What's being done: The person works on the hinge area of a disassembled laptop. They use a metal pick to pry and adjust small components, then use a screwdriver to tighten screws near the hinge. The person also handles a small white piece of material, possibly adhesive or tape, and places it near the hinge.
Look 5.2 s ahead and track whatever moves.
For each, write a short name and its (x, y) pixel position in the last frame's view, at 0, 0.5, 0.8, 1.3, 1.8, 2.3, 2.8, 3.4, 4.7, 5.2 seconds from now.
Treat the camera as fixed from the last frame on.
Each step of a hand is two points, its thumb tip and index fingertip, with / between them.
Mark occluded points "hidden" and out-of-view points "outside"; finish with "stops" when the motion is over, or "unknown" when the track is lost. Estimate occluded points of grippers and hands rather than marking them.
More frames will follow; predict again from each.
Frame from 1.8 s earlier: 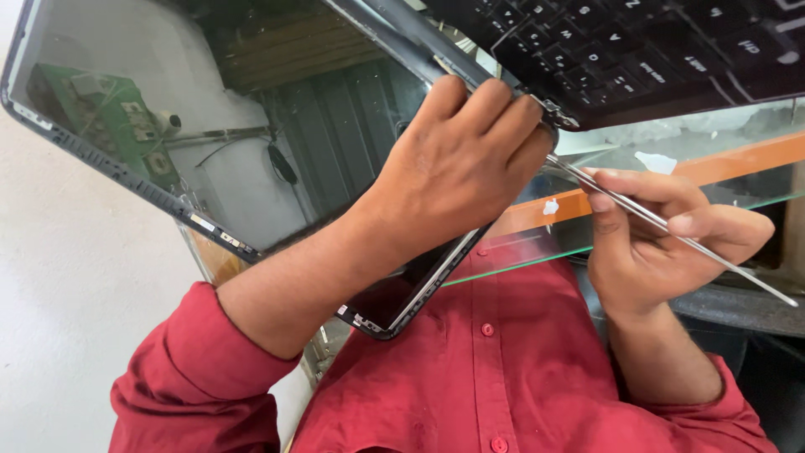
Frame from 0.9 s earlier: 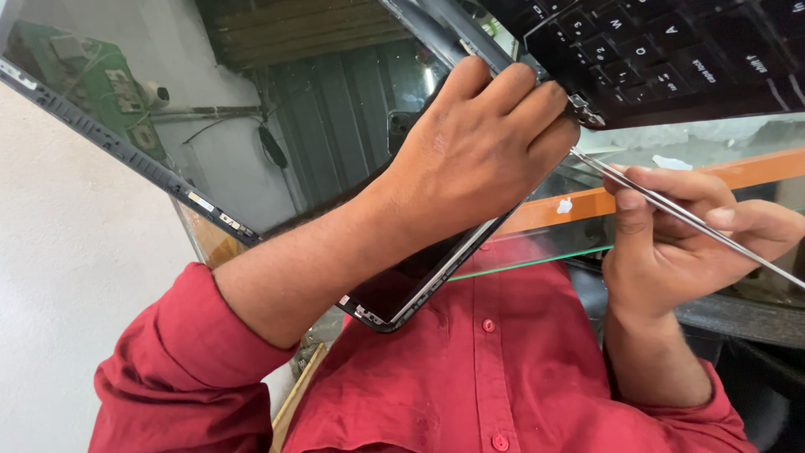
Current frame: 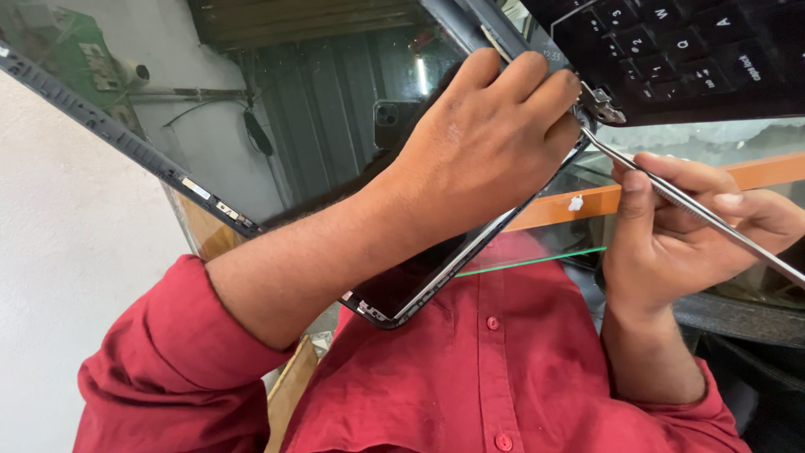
curved metal tweezers: (698, 210) (698, 208) (695, 207) (696, 209) (698, 209) (718, 237) (725, 251) (690, 234) (671, 248) (678, 242)
left hand: (539, 144)/(533, 133) (541, 140)/(535, 129) (540, 140)/(534, 128) (541, 141)/(533, 133) (540, 140)/(535, 131) (541, 151)/(549, 127) (544, 162)/(566, 136) (538, 163)/(562, 129) (542, 165)/(570, 121) (536, 163)/(545, 129)
right hand: (634, 175)/(716, 201) (633, 172)/(714, 197) (633, 172)/(711, 198) (632, 174)/(710, 197) (635, 175)/(715, 199) (669, 193)/(763, 231) (662, 209)/(756, 245) (620, 194)/(713, 220) (614, 195)/(691, 234) (620, 192)/(702, 229)

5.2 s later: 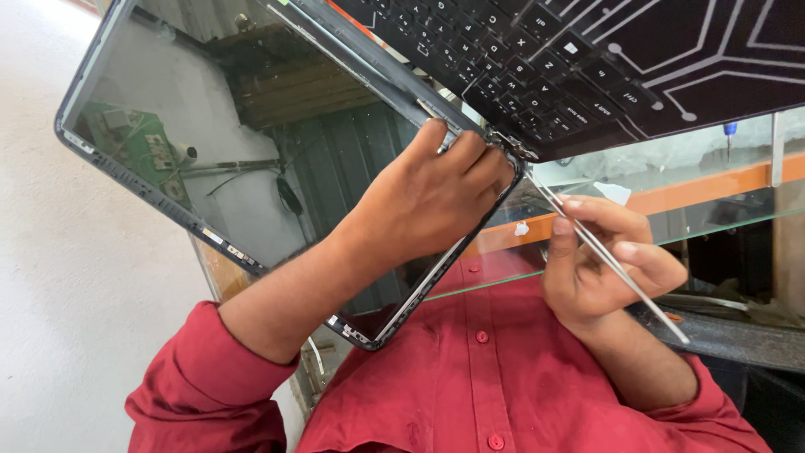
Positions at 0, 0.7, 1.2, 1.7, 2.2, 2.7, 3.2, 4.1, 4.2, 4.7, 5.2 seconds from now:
curved metal tweezers: (606, 255) (677, 274) (718, 287) outside (724, 159) (682, 155) (691, 181) stops
bunch of white cotton swabs: hidden hidden hidden hidden hidden hidden hidden hidden hidden (508, 259) (490, 290)
left hand: (480, 198)/(484, 170) (468, 195)/(502, 170) (477, 186)/(495, 171) (469, 191)/(483, 173) (466, 189)/(466, 189) (504, 220)/(468, 210) outside (505, 136)/(495, 125) (499, 141)/(488, 129) (513, 269)/(501, 258) (486, 306)/(480, 294)
right hand: (561, 216)/(623, 242) (635, 255)/(709, 257) (713, 304)/(778, 260) outside (726, 195)/(734, 170) (669, 167)/(689, 146) (562, 311)/(559, 313) (526, 362)/(523, 330) (546, 347)/(545, 319) (550, 317)/(543, 294) (500, 313)/(490, 296)

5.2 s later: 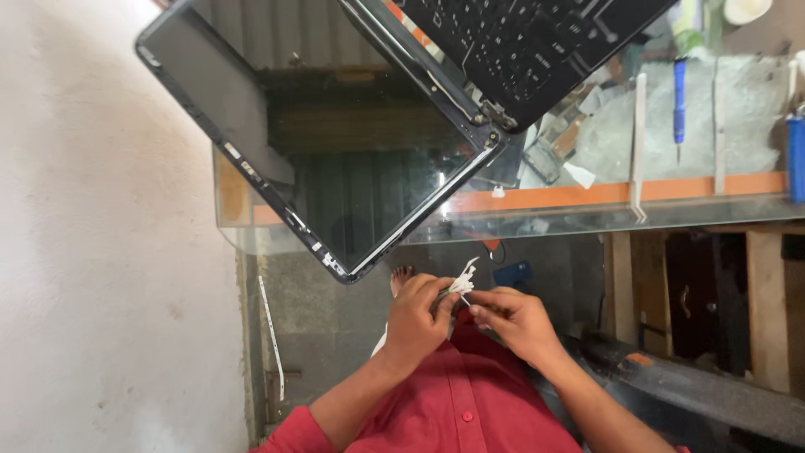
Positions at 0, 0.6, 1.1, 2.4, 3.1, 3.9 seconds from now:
single cotton swab: (467, 301) (477, 293) (472, 294) (462, 319) (508, 300) (505, 306)
left hand: (455, 294)/(451, 282) (412, 189)/(410, 180) (438, 312)/(439, 294) (466, 306)/(473, 303) (506, 314)/(512, 314) (513, 312)/(517, 316)
right hand: (468, 306)/(461, 290) (479, 282)/(472, 274) (483, 292)/(481, 284) (455, 316)/(454, 320) (484, 316)/(484, 309) (484, 317)/(493, 313)

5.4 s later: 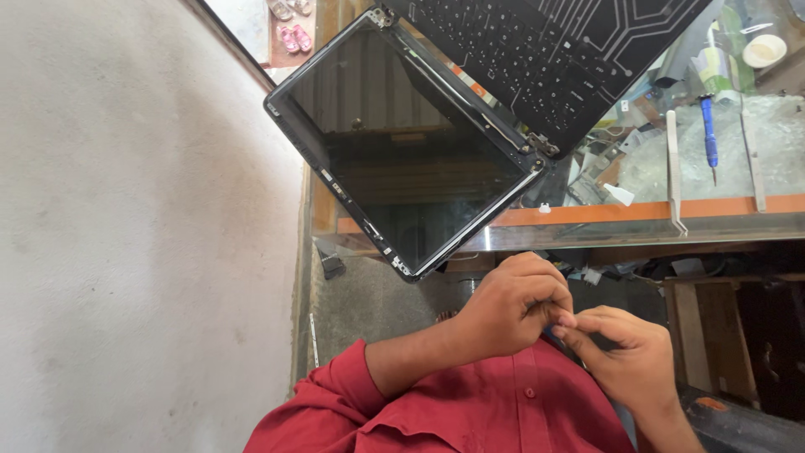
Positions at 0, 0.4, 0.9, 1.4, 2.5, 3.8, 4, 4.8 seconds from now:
single cotton swab: (558, 322) (558, 327) (550, 327) (455, 237) hidden hidden hidden hidden
small white cotton tuft: hidden hidden hidden (512, 349) hidden (517, 350) (509, 344) (537, 353)
left hand: (565, 316)/(559, 310) (558, 317)/(557, 313) (548, 310)/(545, 308) (477, 217)/(462, 235) (481, 323)/(481, 312) (507, 343)/(510, 331) (500, 345)/(507, 328) (525, 350)/(523, 320)
right hand: (563, 331)/(567, 320) (560, 340)/(562, 329) (551, 346)/(560, 337) (532, 367)/(525, 361) (497, 237)/(501, 233) (521, 359)/(518, 354) (516, 360)/(514, 352) (544, 366)/(544, 354)

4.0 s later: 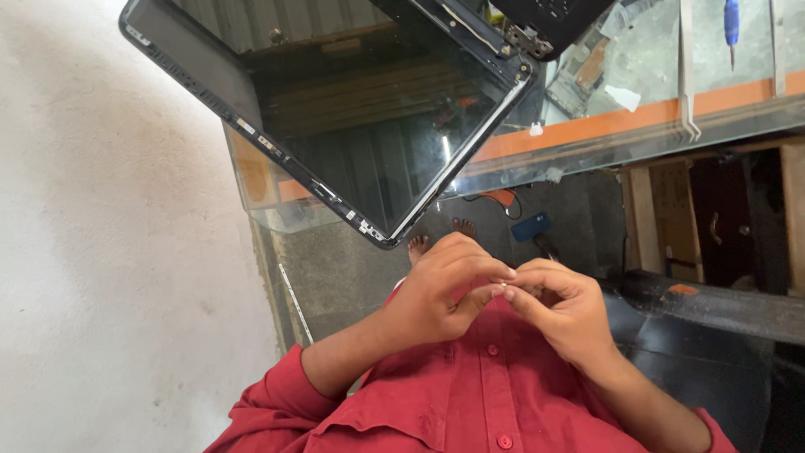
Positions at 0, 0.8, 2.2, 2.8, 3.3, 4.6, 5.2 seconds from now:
small white cotton tuft: (504, 286) (540, 296) (570, 276) (560, 255) (564, 258) (560, 274) (526, 251)
left hand: (499, 293)/(507, 277) (529, 298)/(530, 272) (572, 291)/(577, 287) (560, 268)/(553, 240) (559, 266)/(564, 253) (568, 278)/(552, 272) (517, 253)/(514, 244)
right hand: (510, 295)/(507, 288) (545, 303)/(544, 291) (567, 280)/(575, 276) (571, 257)/(569, 261) (565, 259)/(562, 264) (558, 278)/(563, 269) (532, 249)/(542, 237)

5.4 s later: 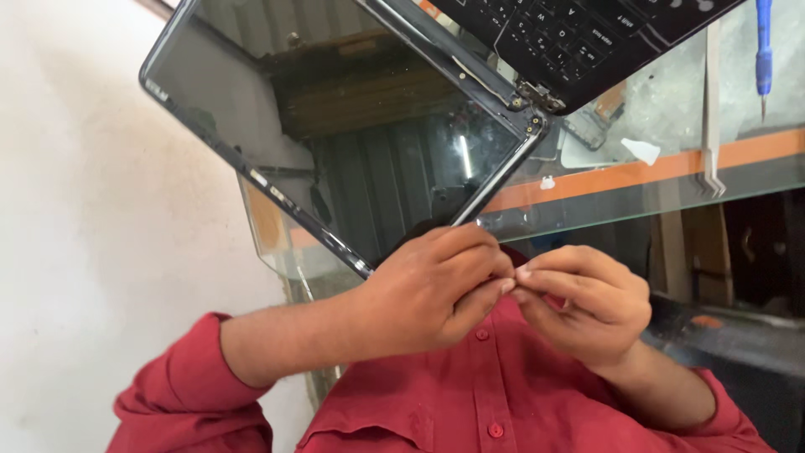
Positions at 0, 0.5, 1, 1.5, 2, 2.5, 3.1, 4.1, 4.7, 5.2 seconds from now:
straight metal tweezers: outside outside outside outside hidden hidden hidden hidden hidden (794, 198)
small white cotton tuft: (514, 279) (522, 203) (525, 180) (527, 157) (530, 136) (530, 137) hidden hidden hidden hidden
left hand: (504, 287)/(503, 278) (511, 202)/(512, 192) (507, 144)/(507, 131) (494, 145)/(492, 135) (504, 148)/(513, 136) (503, 145)/(514, 134) (504, 150)/(519, 133) (505, 144)/(516, 131) (500, 136)/(498, 134) (504, 136)/(509, 131)
right hand: (515, 281)/(527, 267) (532, 203)/(547, 199) (608, 169)/(619, 161) (632, 189)/(664, 165) (577, 184)/(592, 163) (547, 178)/(547, 151) (536, 173)/(535, 141) (536, 183)/(534, 150) outside outside/(801, 129)

